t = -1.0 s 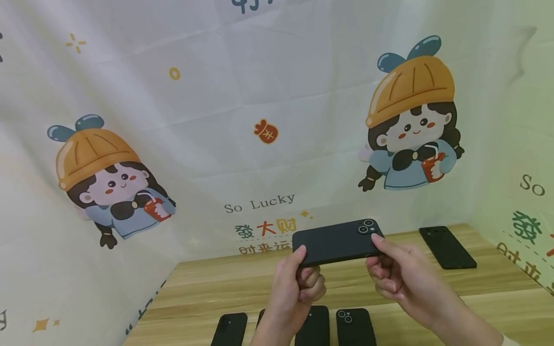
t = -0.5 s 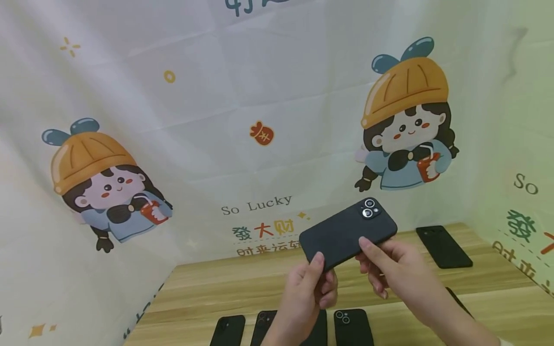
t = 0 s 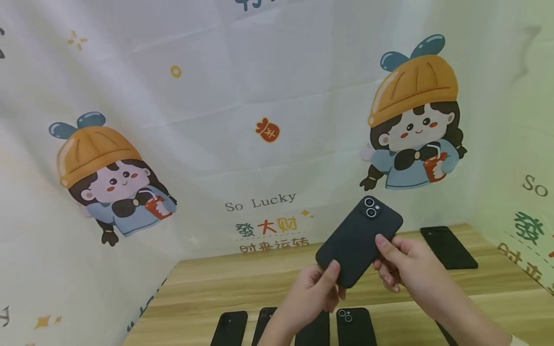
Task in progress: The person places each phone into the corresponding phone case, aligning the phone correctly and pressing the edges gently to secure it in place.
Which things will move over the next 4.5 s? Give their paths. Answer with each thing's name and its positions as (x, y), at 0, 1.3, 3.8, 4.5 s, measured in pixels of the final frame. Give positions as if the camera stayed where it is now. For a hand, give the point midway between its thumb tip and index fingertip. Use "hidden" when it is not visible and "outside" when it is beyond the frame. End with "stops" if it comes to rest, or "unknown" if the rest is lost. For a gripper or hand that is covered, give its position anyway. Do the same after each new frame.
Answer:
black dual-camera phone in case: (359, 241) (399, 322) (401, 327) (401, 327)
dark phone with round camera: (448, 333) (448, 333) (452, 311) (403, 298)
left hand: (330, 266) (293, 270) (305, 278) (349, 268)
right hand: (361, 243) (399, 308) (419, 295) (371, 274)

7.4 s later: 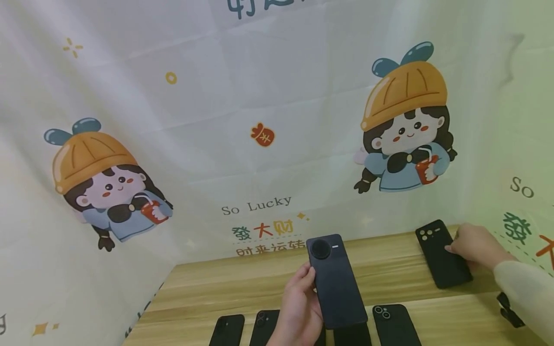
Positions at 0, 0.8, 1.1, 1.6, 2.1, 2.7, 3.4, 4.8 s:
dark phone with round camera: (337, 282) (335, 279) (330, 282) (349, 282) (350, 285) (350, 284) (356, 289) (356, 290)
black phone case with round camera cutout: hidden (377, 254) (361, 269) (353, 280) (352, 282) (351, 283) (357, 288) (356, 290)
left hand: (307, 252) (303, 249) (308, 248) (321, 251) (324, 253) (324, 256) (333, 262) (327, 259)

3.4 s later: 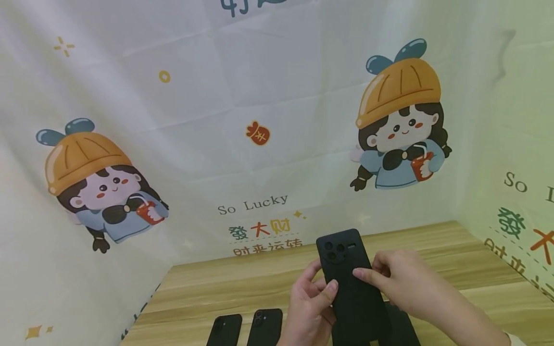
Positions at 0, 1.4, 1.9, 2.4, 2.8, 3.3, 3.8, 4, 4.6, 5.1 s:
dark phone with round camera: (352, 286) (352, 286) (383, 292) (375, 266) (333, 243) (338, 246) (339, 247) (338, 246) (340, 246) (328, 250)
black phone case with round camera cutout: (353, 285) (352, 286) (383, 292) (375, 266) (333, 243) (338, 246) (339, 247) (338, 246) (340, 246) (328, 250)
left hand: (329, 260) (322, 256) (319, 270) (310, 267) (288, 255) (293, 258) (293, 258) (291, 258) (290, 266) (288, 244)
right hand: (350, 271) (346, 261) (341, 264) unknown

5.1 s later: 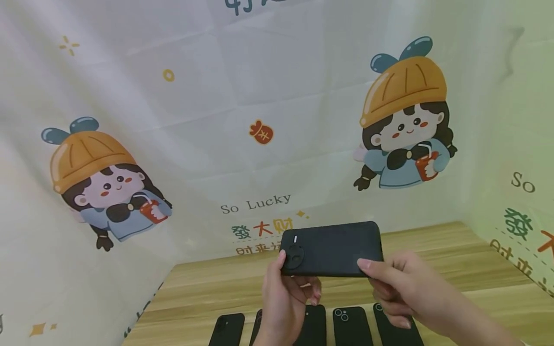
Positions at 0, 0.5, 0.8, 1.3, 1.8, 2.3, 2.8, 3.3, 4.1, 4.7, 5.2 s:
dark phone with round camera: (332, 250) (309, 303) (343, 331) (323, 279) (343, 238) (339, 242) (338, 246) (338, 245) (352, 294) (349, 285) (352, 280)
black phone case with round camera cutout: (332, 250) (309, 303) (343, 331) (323, 279) (343, 238) (339, 242) (338, 246) (338, 245) (352, 294) (349, 285) (352, 280)
left hand: (291, 243) (292, 257) (332, 289) (315, 264) (293, 254) (295, 258) (294, 261) (295, 260) (317, 267) (324, 264) (325, 267)
right hand: (365, 271) (364, 310) (349, 290) (353, 257) (365, 238) (358, 242) (357, 243) (358, 242) (363, 244) (344, 256) (345, 268)

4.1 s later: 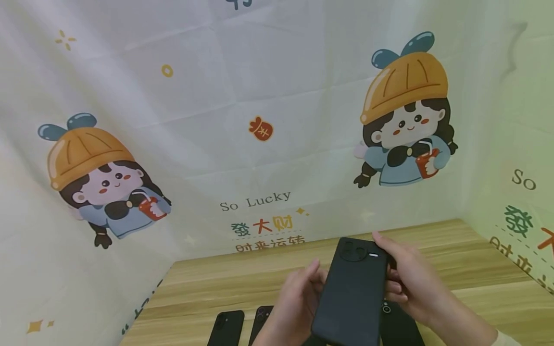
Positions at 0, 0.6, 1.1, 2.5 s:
dark phone with round camera: (352, 291) (349, 282) (352, 278) hidden
black phone case with round camera cutout: (352, 291) (349, 282) (352, 278) hidden
right hand: (363, 241) (344, 254) (345, 265) unknown

